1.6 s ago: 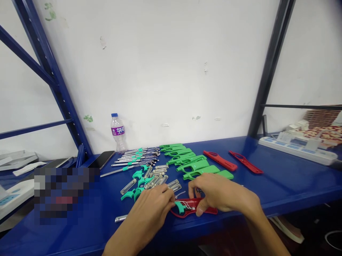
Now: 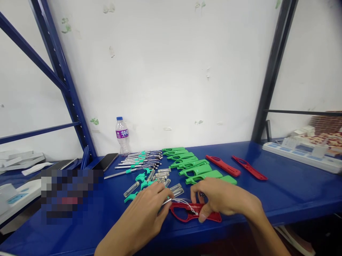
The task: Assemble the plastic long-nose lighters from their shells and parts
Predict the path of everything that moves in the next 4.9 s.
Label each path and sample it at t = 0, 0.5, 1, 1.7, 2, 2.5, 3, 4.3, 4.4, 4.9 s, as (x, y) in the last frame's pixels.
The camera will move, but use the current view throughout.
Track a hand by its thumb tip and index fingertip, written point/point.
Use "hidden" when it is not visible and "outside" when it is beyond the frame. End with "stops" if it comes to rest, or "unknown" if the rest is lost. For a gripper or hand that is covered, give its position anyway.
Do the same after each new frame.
red lighter shell half: (196, 211) (195, 211) (195, 211) (195, 211) (195, 210) (194, 210) (194, 211) (166, 184) (160, 185) (143, 207)
red lighter shell half: (250, 169) (250, 169) (250, 169) (250, 169) (250, 169) (250, 169) (250, 169) (250, 169) (249, 166) (249, 152)
metal nozzle tube with teal collar and wires: (164, 203) (138, 181) (126, 171) hidden hidden hidden hidden (119, 179) stops
left hand: (167, 201)/(172, 206) (146, 178)/(148, 177) (122, 169)/(123, 169) (131, 176)/(129, 169) (134, 176)/(133, 169) (131, 173)/(129, 166) (134, 178)/(133, 171) (160, 180)/(154, 178) (154, 174)/(149, 174) (143, 166)/(142, 173)
right hand: (201, 223)/(197, 207) (202, 224)/(198, 206) (200, 224)/(198, 206) (200, 225)/(197, 206) (201, 225)/(198, 207) (200, 225)/(197, 206) (200, 225)/(198, 207) (259, 161)/(264, 165) (254, 162)/(259, 166) (248, 157)/(247, 161)

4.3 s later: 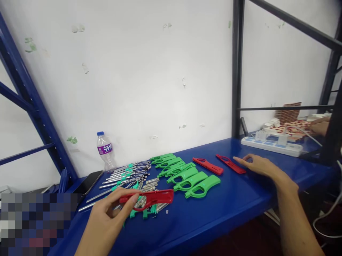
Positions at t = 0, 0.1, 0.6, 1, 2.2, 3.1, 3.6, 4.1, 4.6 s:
red lighter shell half: (150, 198) (143, 200) (126, 229) (137, 229) (124, 225) (125, 223) (203, 150) (215, 158) (215, 158)
red lighter shell half: (231, 164) (229, 163) (225, 150) (145, 194) (126, 225) (128, 224) (203, 148) (215, 157) (215, 157)
thin metal rod tool: hidden hidden hidden hidden (184, 223) (184, 216) (248, 158) (232, 156) (222, 155)
left hand: (141, 196)/(138, 194) (134, 191)/(131, 191) (124, 184)/(123, 192) (126, 183)/(135, 188) (107, 188)/(120, 195) (108, 188)/(118, 197) (112, 186)/(122, 179) (115, 191)/(114, 189) (117, 190)/(117, 181)
right hand: (238, 156)/(243, 159) (234, 158)/(239, 160) (227, 155)/(227, 158) (145, 202)/(157, 207) (127, 235)/(136, 232) (128, 238)/(134, 233) (201, 155)/(209, 160) (215, 148)/(215, 145) (221, 147)/(223, 143)

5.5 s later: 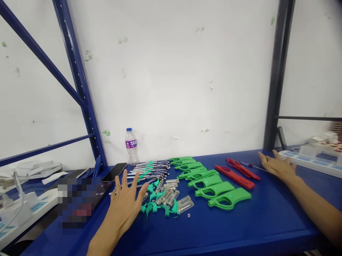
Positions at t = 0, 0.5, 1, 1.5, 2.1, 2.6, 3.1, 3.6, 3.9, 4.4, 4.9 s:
green lighter shell half: (232, 197) (232, 197) (232, 197) (232, 197) (232, 197) (227, 208) (227, 211) (226, 207) (226, 204) (249, 188) (263, 193)
green lighter shell half: (232, 199) (232, 199) (232, 199) (232, 199) (232, 199) (227, 211) (230, 218) (227, 209) stops
left hand: (143, 185)/(136, 174) (127, 201)/(123, 209) (129, 199)/(125, 208) (132, 200)/(126, 209) (132, 199)/(125, 208) (132, 198)/(125, 209) (133, 197)/(125, 209) (133, 196)/(125, 210) (133, 196)/(125, 210) (131, 196)/(125, 210) (127, 188)/(129, 182)
right hand: (262, 160)/(265, 156) (260, 162)/(264, 158) (258, 161)/(262, 157) (256, 152)/(259, 148) (239, 204)/(230, 186) (229, 214)/(223, 203) (226, 197)/(222, 200) (228, 195)/(222, 200) (230, 194)/(229, 201) (254, 182)/(250, 192) (267, 194)/(273, 199)

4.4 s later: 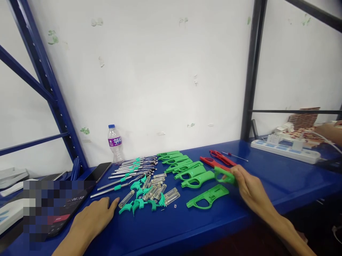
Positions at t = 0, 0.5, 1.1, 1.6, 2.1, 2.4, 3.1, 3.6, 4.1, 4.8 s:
metal nozzle tube with teal collar and wires: (118, 187) (117, 187) (116, 192) (112, 185) (119, 184) (154, 195) (170, 214) (168, 223) (168, 224) (171, 224)
green lighter shell half: (229, 176) (240, 178) (237, 183) stops
green lighter shell half: (209, 196) (209, 196) (209, 196) (209, 197) (212, 199) (213, 202) (212, 214) (207, 216) stops
left hand: (116, 197)/(109, 212) (111, 189)/(113, 183) (113, 191)/(116, 191) (108, 187)/(112, 187) (117, 185)/(118, 181) (149, 196)/(153, 196) (164, 215)/(169, 217) (162, 227)/(168, 221) (162, 230)/(169, 226) (175, 220)/(177, 229)
right hand: (233, 169)/(229, 179) (243, 179)/(248, 183) (240, 183)/(242, 182) (212, 205)/(213, 203) (212, 205)/(215, 205) (212, 205)/(216, 209) (216, 223)/(220, 214) (209, 226)/(207, 212) (208, 225)/(209, 215) (208, 226)/(209, 215)

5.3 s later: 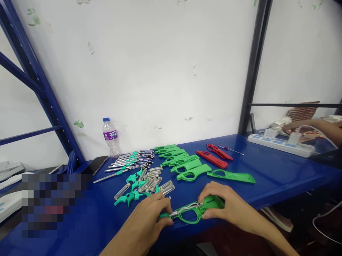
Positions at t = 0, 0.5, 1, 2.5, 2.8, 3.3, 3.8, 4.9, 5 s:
metal nozzle tube with teal collar and wires: (165, 215) (164, 216) (165, 214) (164, 213) (163, 215) (162, 216) (161, 217) (158, 215) (159, 214)
left hand: (168, 220)/(170, 218) (169, 220)/(170, 219) (171, 210)/(170, 218) (171, 214)/(171, 217) (165, 214)/(173, 223) (159, 221)/(171, 226) (164, 215)/(172, 223) (164, 213)/(171, 217) (164, 213)/(171, 217)
right hand: (200, 217)/(201, 207) (201, 216)/(198, 203) (200, 216)/(199, 204) (200, 217)/(199, 207) (200, 214)/(196, 207) (199, 214)/(199, 205) (201, 212)/(201, 208) (189, 201)/(191, 207) (188, 198)/(190, 204)

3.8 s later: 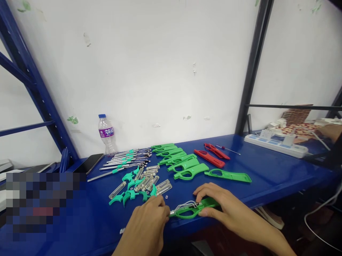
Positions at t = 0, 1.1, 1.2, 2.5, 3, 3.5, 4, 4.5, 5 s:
metal nozzle tube with teal collar and wires: (157, 218) (155, 215) (155, 215) (156, 213) (152, 211) (153, 208) stops
teal plastic trigger: (153, 190) (153, 190) (153, 190) (153, 190) (153, 190) (153, 191) (157, 184) (164, 192) (164, 193)
left hand: (160, 215)/(168, 223) (161, 213)/(167, 216) (160, 213)/(167, 217) (162, 212)/(168, 217) (156, 213)/(164, 208) (150, 192)/(153, 189) (153, 189)/(155, 186) (158, 194)/(171, 189) (162, 194)/(169, 186)
right hand: (197, 212)/(198, 207) (186, 200)/(188, 206) (185, 197)/(186, 204) (193, 210)/(198, 211) stops

